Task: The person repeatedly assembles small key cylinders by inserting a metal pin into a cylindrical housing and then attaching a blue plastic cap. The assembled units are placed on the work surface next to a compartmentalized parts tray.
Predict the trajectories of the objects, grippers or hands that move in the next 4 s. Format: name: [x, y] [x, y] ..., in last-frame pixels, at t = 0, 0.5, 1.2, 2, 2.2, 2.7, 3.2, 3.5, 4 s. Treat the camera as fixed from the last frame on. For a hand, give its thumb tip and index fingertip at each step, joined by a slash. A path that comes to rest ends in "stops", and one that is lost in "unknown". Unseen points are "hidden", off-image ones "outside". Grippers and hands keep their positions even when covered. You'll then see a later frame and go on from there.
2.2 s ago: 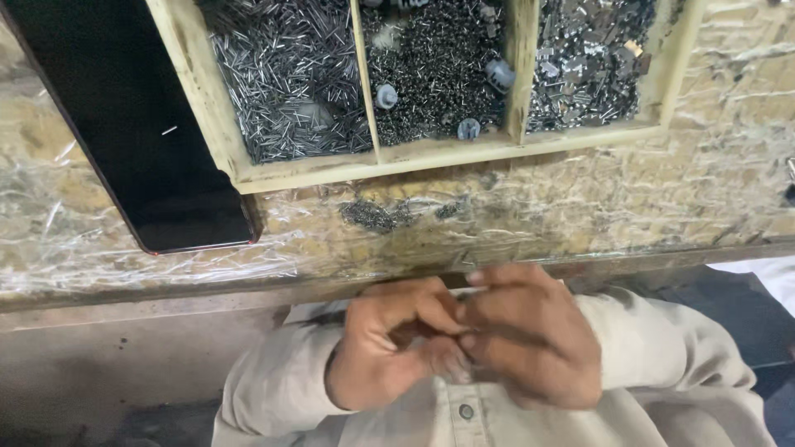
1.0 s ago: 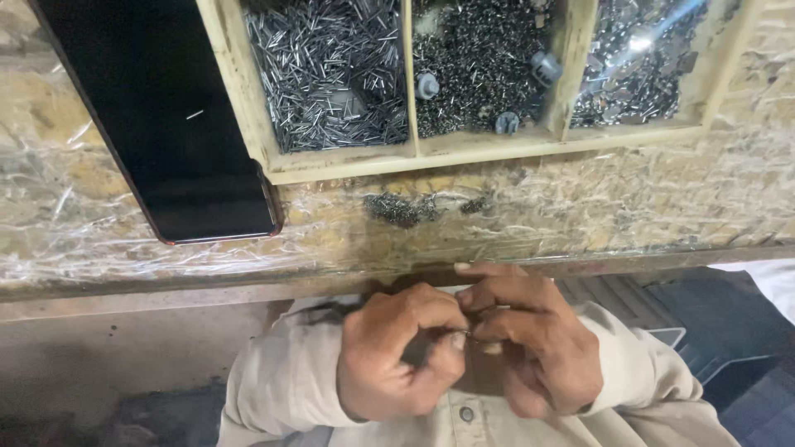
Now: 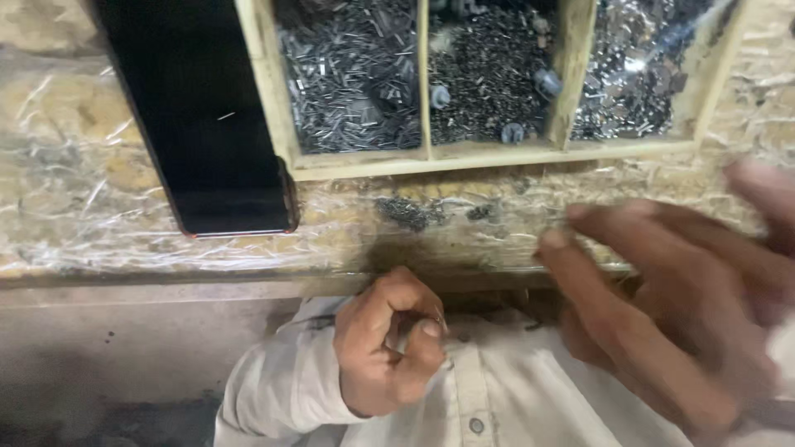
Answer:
small metal lock plate: hidden hidden hidden [478, 318] [478, 327] [483, 328] [490, 325] stops
left hand: [431, 308]/[436, 299] [454, 297]/[453, 282] [467, 336]/[451, 333] [463, 322]/[462, 315] [466, 325]/[469, 318] [473, 325]/[474, 318] stops
right hand: [478, 278]/[468, 251] [424, 156]/[376, 114] [505, 310]/[488, 289] [492, 317]/[501, 319] [489, 314]/[501, 319] [493, 324]/[507, 324] [504, 326]/[519, 325] [506, 324]/[520, 328] [501, 319]/[513, 312]

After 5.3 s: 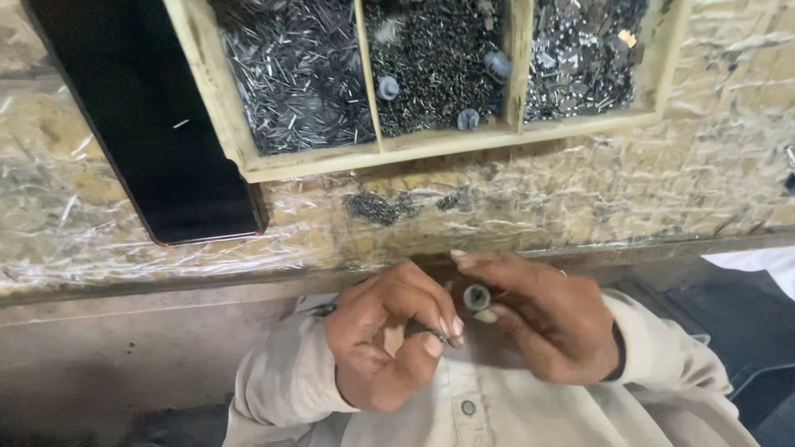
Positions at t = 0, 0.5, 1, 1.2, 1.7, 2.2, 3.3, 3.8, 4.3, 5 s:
grey cylinder housing: [477, 297] [474, 328] [476, 348] [475, 350] [472, 357] [430, 306] hidden hidden hidden hidden
blue plastic cap: hidden hidden hidden hidden hidden [488, 297] [453, 346] [416, 333] [458, 347] [438, 338]
black-headed key: hidden hidden hidden hidden hidden hidden hidden hidden [617, 203] [653, 235]
left hand: [431, 326]/[433, 317] [429, 340]/[432, 330] [445, 358]/[429, 356] [463, 338]/[466, 321] [475, 361]/[461, 349] [441, 310]/[428, 304] [453, 339]/[441, 314] [424, 339]/[422, 310] [460, 357]/[453, 328] [443, 351]/[446, 328]
right hand: [510, 317]/[489, 273] [505, 321]/[494, 294] [503, 341]/[491, 316] [481, 318]/[486, 304] [747, 33]/[765, 15] [516, 298]/[507, 267] [491, 348]/[484, 346] [781, 176]/outside [626, 235]/[643, 210] [657, 232]/[672, 228]

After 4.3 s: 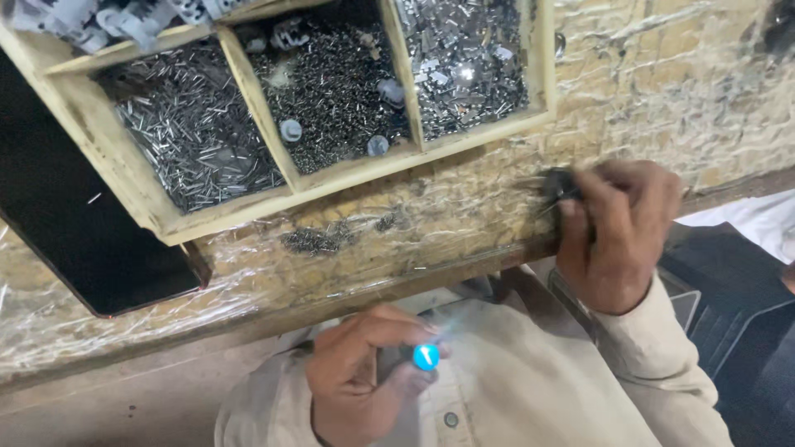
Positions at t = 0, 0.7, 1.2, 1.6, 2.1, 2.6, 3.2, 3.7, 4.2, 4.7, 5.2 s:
blue plastic cap: [426, 356] [402, 352] [402, 327] hidden hidden hidden [644, 97] stops
black-headed key: [563, 186] [599, 212] [448, 313] hidden hidden hidden [682, 63] [682, 63] [682, 63] [682, 63] hidden
small metal lock plate: hidden hidden hidden hidden hidden hidden [365, 365] [367, 407] [413, 390] [395, 363] [428, 336]
left hand: [428, 367]/[419, 339] [408, 365]/[412, 340] [407, 327]/[387, 308] [411, 331]/[405, 309] [428, 327]/[387, 274] [429, 340]/[395, 296] [358, 373]/[373, 366] [363, 405]/[361, 388] [401, 375]/[405, 367] [381, 357]/[384, 351] [421, 342]/[414, 335]
right hand: [573, 216]/[581, 191] [598, 210]/[607, 205] [469, 311]/[461, 291] [479, 329]/[466, 301] [509, 94]/[472, 68] [538, 177]/[545, 168] [422, 365]/[423, 274] [461, 251]/[472, 204] [487, 243]/[477, 226] [489, 261]/[496, 255] [455, 318]/[447, 319]

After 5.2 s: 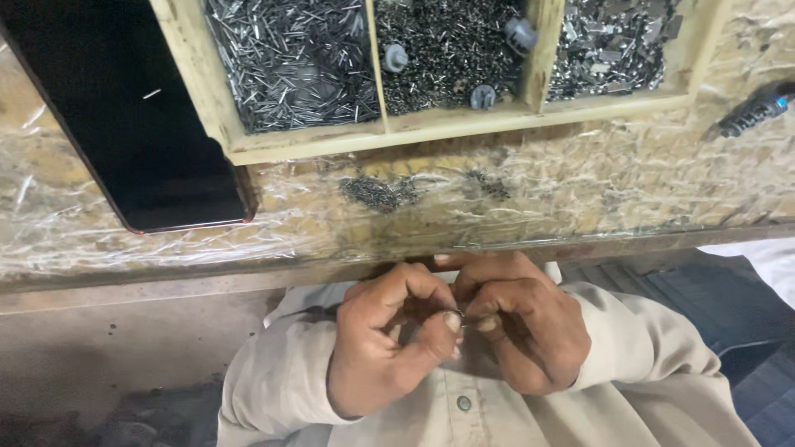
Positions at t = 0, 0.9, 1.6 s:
small metal lock plate: [460, 315] [429, 319] hidden
left hand: [452, 320]/[444, 312] [420, 325]/[420, 317] [439, 283]/[436, 271]
right hand: [493, 303]/[488, 302] [374, 240]/[344, 207] [449, 116]/[399, 71]

